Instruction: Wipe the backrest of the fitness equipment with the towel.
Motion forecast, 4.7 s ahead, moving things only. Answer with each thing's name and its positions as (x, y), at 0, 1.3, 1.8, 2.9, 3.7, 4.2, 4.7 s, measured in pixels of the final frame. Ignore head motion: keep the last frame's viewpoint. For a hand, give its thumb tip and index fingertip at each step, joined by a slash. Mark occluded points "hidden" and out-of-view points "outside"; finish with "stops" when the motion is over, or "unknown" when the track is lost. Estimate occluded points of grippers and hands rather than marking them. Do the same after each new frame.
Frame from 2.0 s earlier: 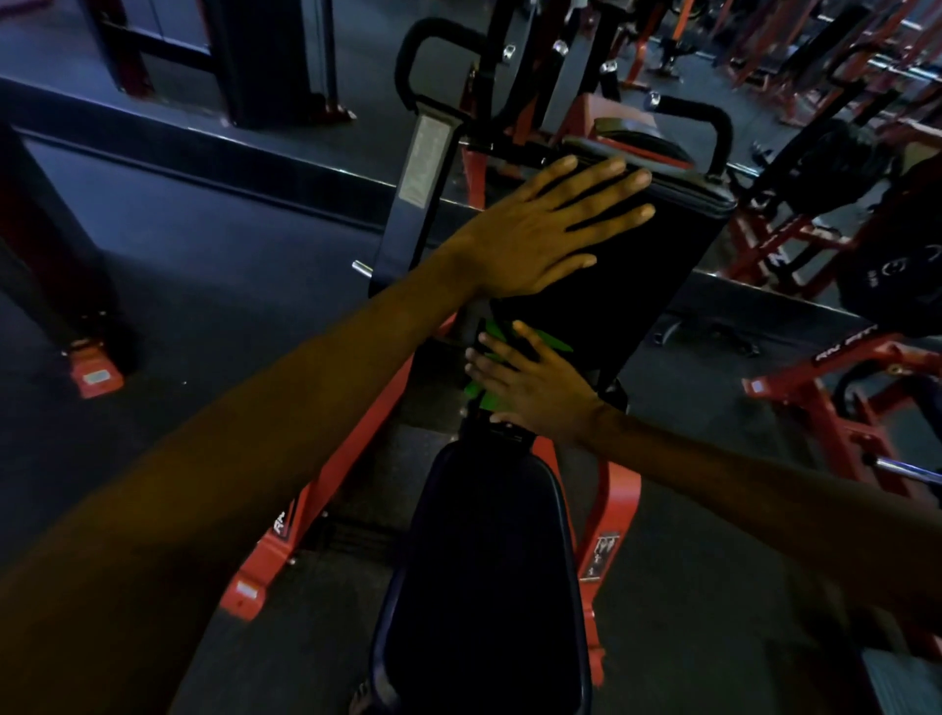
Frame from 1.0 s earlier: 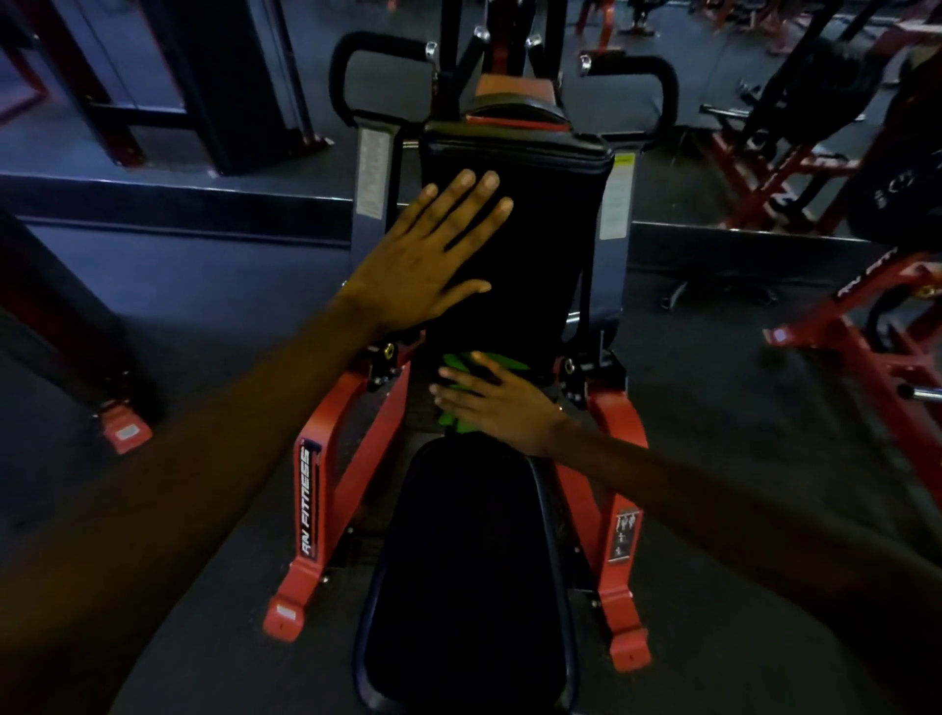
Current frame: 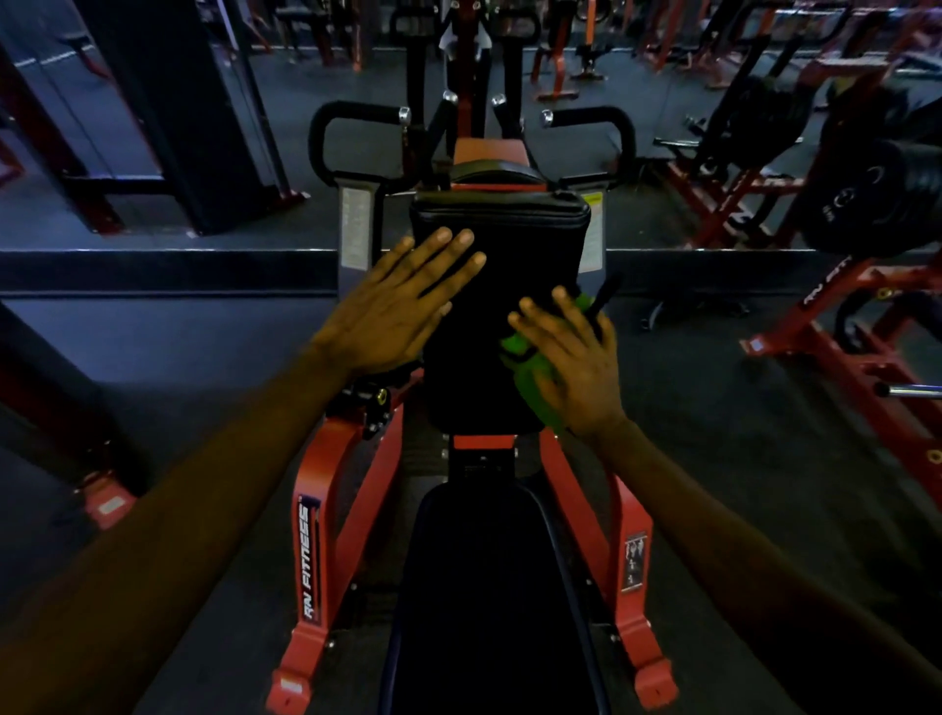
green towel: (545, 366) (500, 442) (475, 439) (486, 419) (913, 568) outside hidden
left hand: (444, 297)/(474, 250) (527, 369)/(565, 333) (518, 367)/(561, 339) (479, 325)/(537, 303) (820, 430)/(825, 411) outside outside
right hand: (533, 353)/(520, 308) (510, 424)/(553, 405) (506, 434)/(511, 422) (489, 391)/(539, 372) outside unknown

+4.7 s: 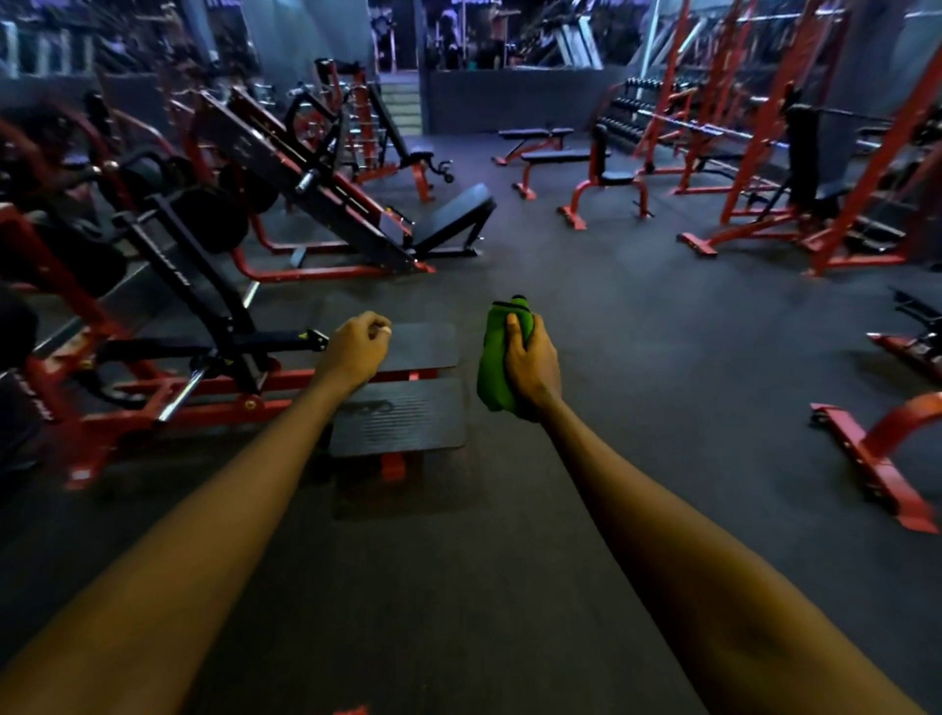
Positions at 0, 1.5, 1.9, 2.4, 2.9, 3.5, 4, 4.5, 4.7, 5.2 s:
green towel: (505, 357) (549, 225) (545, 198) (546, 187) (535, 169) (524, 158) (522, 148) (513, 140) (510, 140) (500, 140)
left hand: (383, 328)/(386, 326) (477, 211)/(480, 211) (476, 191)/(478, 192) (490, 185)/(490, 186) (487, 175)/(488, 175) (485, 159)/(486, 161) (486, 148)/(486, 150) (480, 143)/(480, 145) (478, 143)/(478, 145) (472, 148)/(471, 150)
right hand: (513, 318)/(515, 319) (551, 204)/(552, 208) (546, 179)/(548, 183) (547, 170)/(548, 175) (536, 156)/(536, 161) (526, 147)/(526, 151) (522, 138)/(522, 142) (513, 132)/(513, 136) (510, 131)/(510, 136) (498, 133)/(498, 138)

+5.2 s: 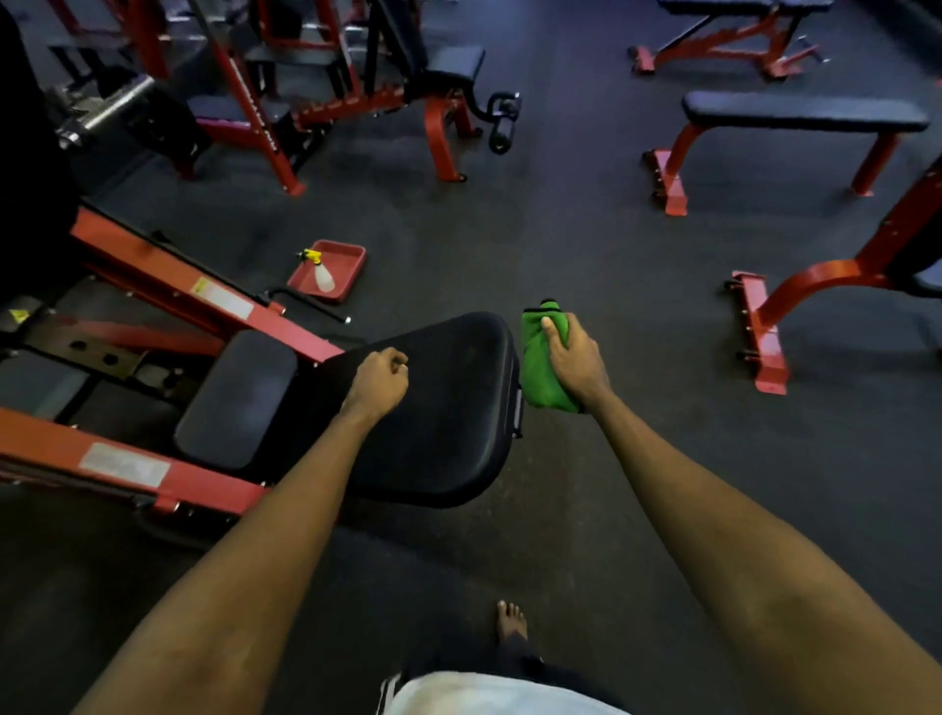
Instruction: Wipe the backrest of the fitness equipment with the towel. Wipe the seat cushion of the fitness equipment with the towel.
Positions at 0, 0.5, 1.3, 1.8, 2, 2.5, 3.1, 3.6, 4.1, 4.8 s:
green towel: (546, 357) (462, 274) (377, 274) (384, 283) (381, 283) (397, 305) (474, 401) (470, 423) (479, 394) (479, 411)
left hand: (396, 369)/(399, 364) (357, 314)/(359, 313) (336, 369)/(336, 367) (386, 394)/(379, 396) (405, 391)/(397, 396) (474, 414)/(464, 430) (476, 447)/(467, 468) (480, 456)/(466, 473) (478, 454)/(467, 470) (483, 462)/(470, 479)
right hand: (545, 318)/(546, 328) (455, 244)/(460, 252) (357, 253)/(360, 263) (357, 266)/(355, 278) (356, 269)/(349, 280) (376, 303)/(374, 313) (490, 397)/(469, 415) (478, 429)/(456, 446) (491, 391)/(472, 408) (494, 411)/(477, 431)

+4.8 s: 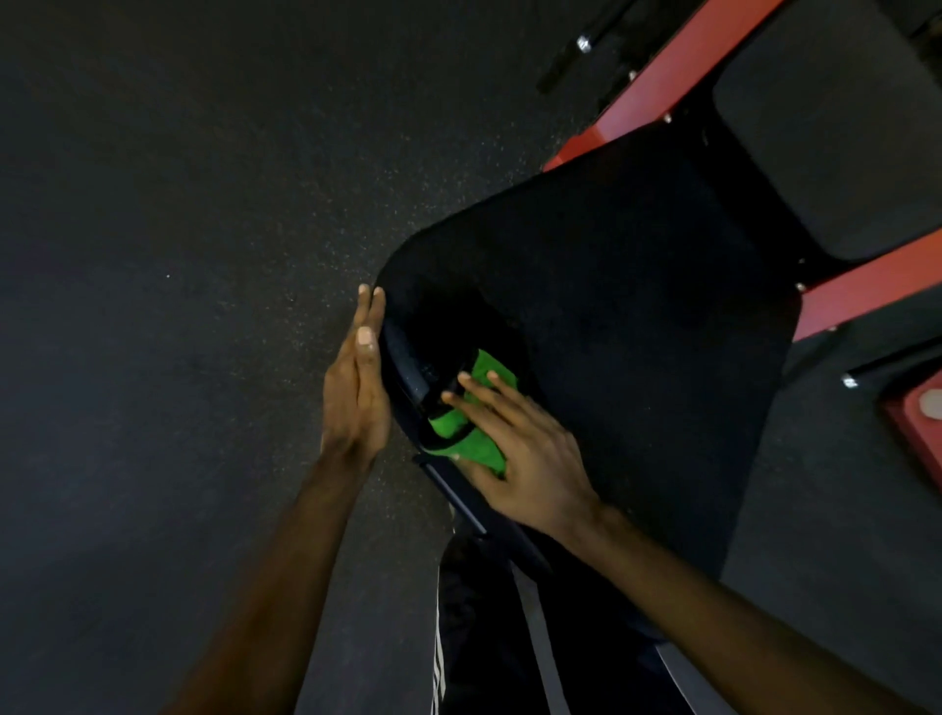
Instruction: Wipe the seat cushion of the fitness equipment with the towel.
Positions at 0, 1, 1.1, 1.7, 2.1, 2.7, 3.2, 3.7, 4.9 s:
green towel: (477, 417) (460, 275) (451, 249) (437, 236) (440, 249) (496, 305) (495, 301) (492, 286) (508, 272)
left hand: (362, 330)/(376, 297) (396, 318)/(382, 279) (395, 318)/(383, 279) (398, 319)/(383, 277) (397, 318)/(383, 278) (425, 310)/(403, 265) (428, 312)/(411, 264) stops
right hand: (453, 444)/(446, 381) (440, 257)/(456, 227) (436, 235)/(451, 217) (421, 220)/(440, 205) (420, 234)/(433, 200) (486, 292)/(500, 260) (480, 290)/(497, 264) (473, 276)/(494, 258) (484, 287)/(497, 240)

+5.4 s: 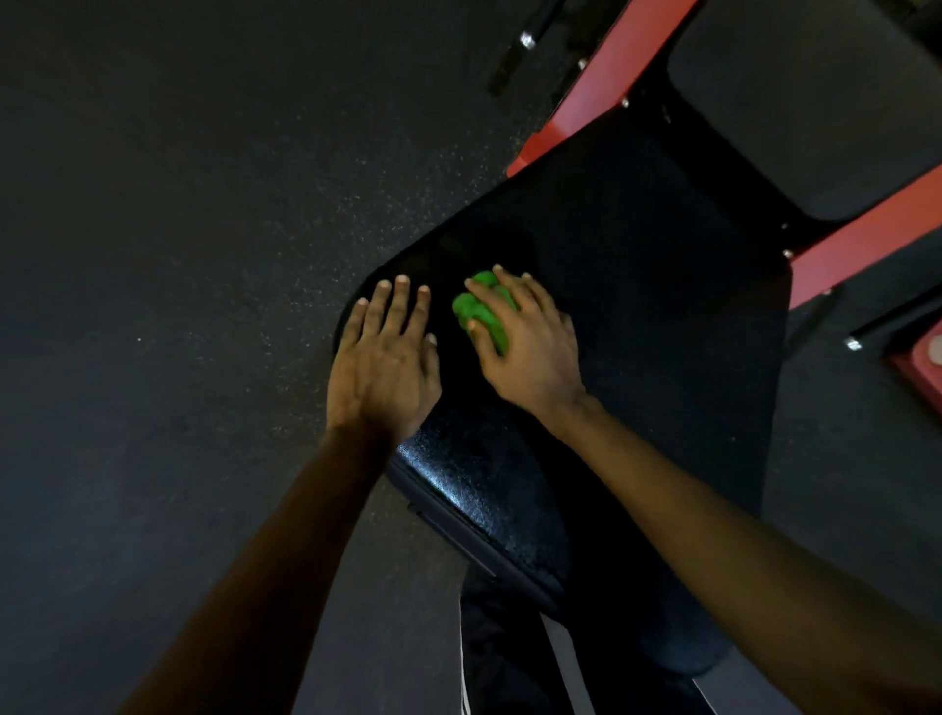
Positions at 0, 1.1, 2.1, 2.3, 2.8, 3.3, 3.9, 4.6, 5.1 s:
green towel: (486, 310) (498, 253) (497, 215) (482, 236) (511, 275) (551, 324) (528, 394) (500, 416) (601, 499)
left hand: (425, 335)/(411, 288) (424, 335)/(412, 284) (425, 335)/(411, 283) (427, 335)/(412, 284) (425, 335)/(410, 285) (425, 334)/(413, 284) (424, 342)/(417, 289) (410, 332)/(417, 289) (405, 331)/(417, 285)
right hand: (477, 310)/(475, 268) (494, 253)/(498, 220) (495, 211)/(494, 183) (480, 235)/(483, 203) (498, 278)/(503, 245) (549, 323)/(561, 292) (520, 394)/(545, 357) (474, 425)/(508, 383) (589, 498)/(630, 473)

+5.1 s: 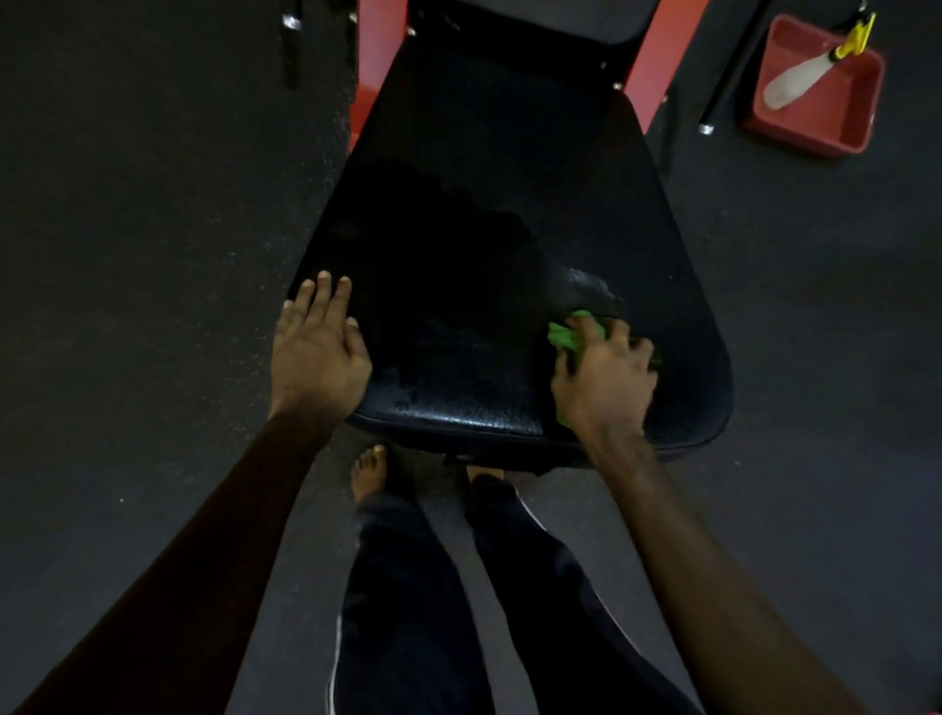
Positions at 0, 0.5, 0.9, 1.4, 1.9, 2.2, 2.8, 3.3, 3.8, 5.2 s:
green towel: (578, 349) (468, 373) (386, 354) (403, 372) (451, 413) (348, 363) (524, 390) (481, 360) (406, 394) (500, 397)
left hand: (346, 318)/(332, 276) (340, 321)/(340, 278) (337, 325)/(344, 281) (325, 314)/(351, 285) (322, 310)/(350, 285) (326, 321)/(350, 284) (351, 325)/(348, 278) (323, 324)/(329, 283) (316, 319)/(329, 283) (417, 432)/(402, 367)
right hand: (569, 355)/(588, 317) (473, 384)/(479, 333) (370, 381)/(383, 328) (386, 392)/(401, 340) (433, 438)/(446, 384) (325, 393)/(332, 338) (524, 384)/(552, 349) (472, 340)/(486, 307) (394, 399)/(382, 355) (481, 421)/(492, 372)

